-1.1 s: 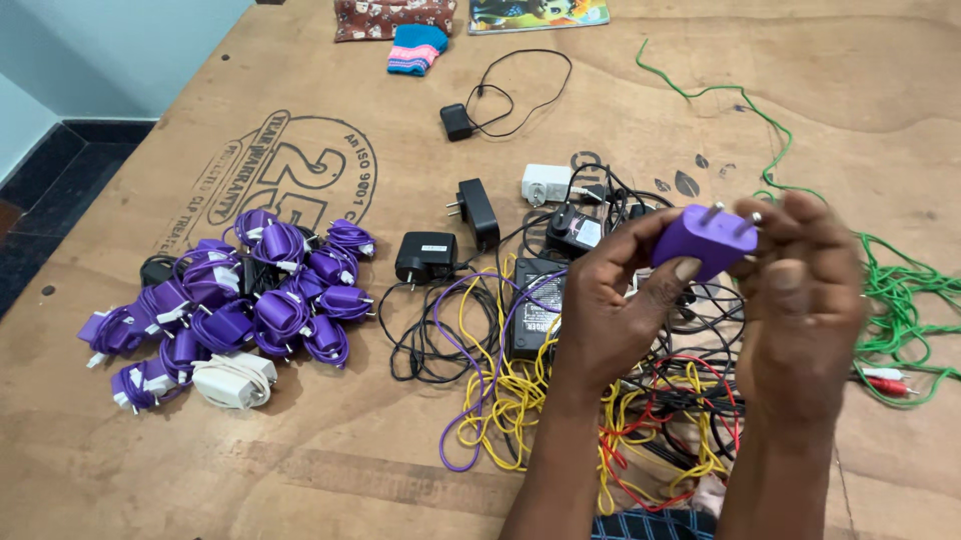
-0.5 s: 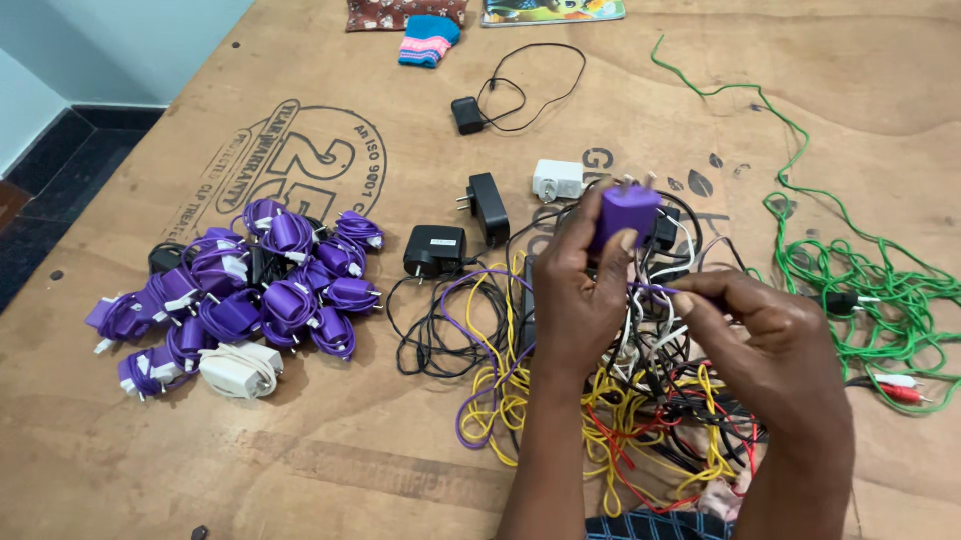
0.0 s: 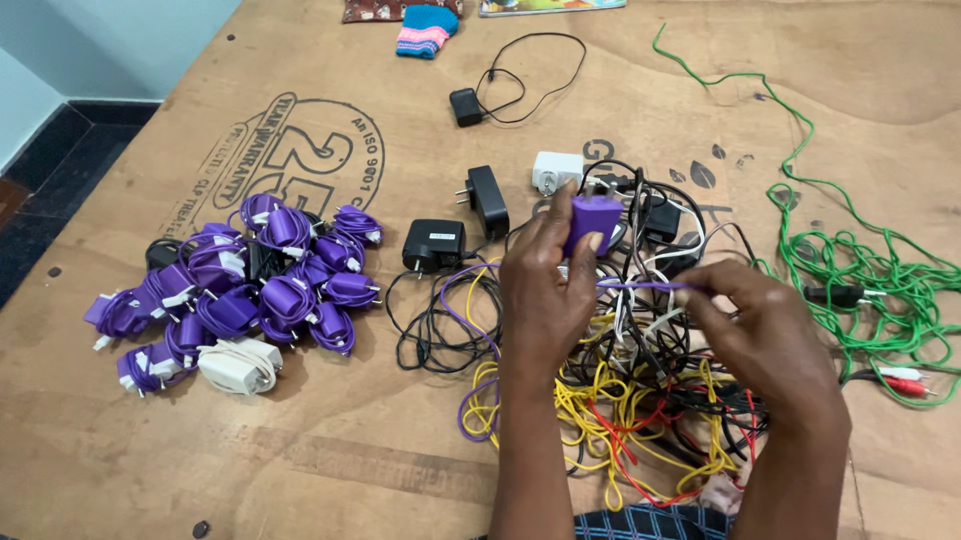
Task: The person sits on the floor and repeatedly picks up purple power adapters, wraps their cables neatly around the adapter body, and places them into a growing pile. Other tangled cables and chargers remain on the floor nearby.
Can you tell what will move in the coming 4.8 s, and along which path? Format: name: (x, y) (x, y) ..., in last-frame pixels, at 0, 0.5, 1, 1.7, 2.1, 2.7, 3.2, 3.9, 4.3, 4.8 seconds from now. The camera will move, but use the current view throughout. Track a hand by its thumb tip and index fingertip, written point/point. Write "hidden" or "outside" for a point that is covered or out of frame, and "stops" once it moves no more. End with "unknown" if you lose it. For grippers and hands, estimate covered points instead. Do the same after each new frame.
purple power adapter with cable: (593, 226) (658, 295) (672, 263) (606, 204) (647, 250) (660, 319) (649, 253) (591, 241) (595, 232) (594, 225)
left hand: (592, 232)/(572, 175) (661, 298)/(665, 251) (664, 270)/(663, 219) (614, 216)/(583, 174) (654, 261)/(648, 202) (652, 316)/(674, 285) (620, 224)/(626, 204) (567, 231)/(550, 202) (599, 214)/(568, 203) (570, 210)/(555, 208)
right hand: (679, 298)/(684, 279) (712, 276)/(712, 254) (700, 264)/(674, 256) (638, 323)/(625, 297) (670, 305)/(676, 288) (705, 308)/(699, 290) (655, 286)/(637, 260) (615, 340)/(611, 331) (640, 352)/(630, 331) (658, 349)/(647, 326)

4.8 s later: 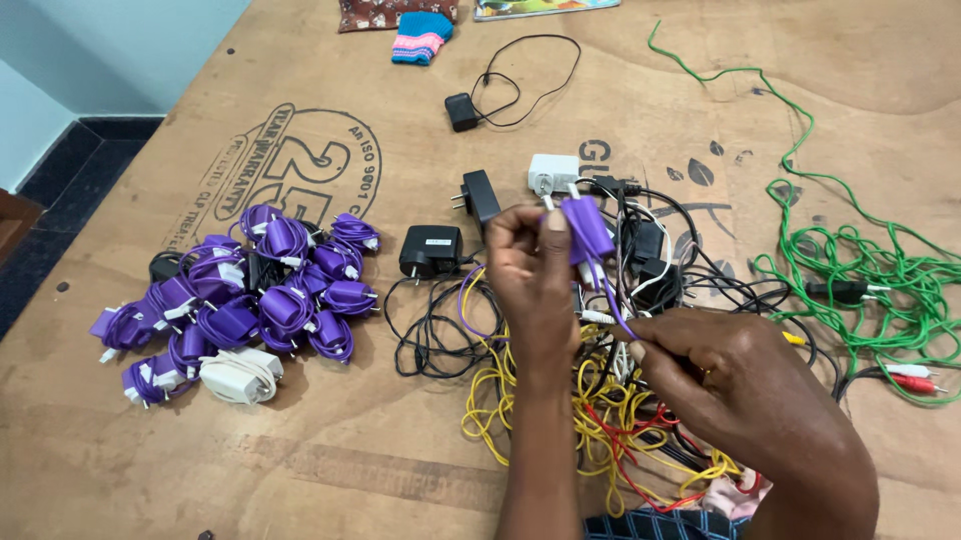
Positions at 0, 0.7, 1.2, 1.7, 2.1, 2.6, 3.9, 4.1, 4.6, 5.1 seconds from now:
purple power adapter with cable: (580, 231) (622, 239) (666, 320) (668, 294) (673, 210) (613, 183) (635, 226) (648, 258) (642, 223) (577, 172)
left hand: (555, 216)/(543, 214) (613, 223)/(592, 222) (669, 301)/(675, 285) (654, 266)/(660, 247) (658, 187)/(649, 173) (610, 168)/(593, 157) (635, 207)/(637, 189) (647, 237)/(660, 219) (618, 196)/(631, 175) (558, 165)/(551, 152)
right hand: (645, 355)/(635, 331) (672, 348)/(670, 336) (695, 296)/(695, 274) (722, 249)/(705, 241) (674, 235)/(654, 232) (624, 272)/(607, 267) (670, 248)/(664, 234) (682, 242)/(680, 225) (675, 217)/(664, 205) (590, 263)/(581, 252)

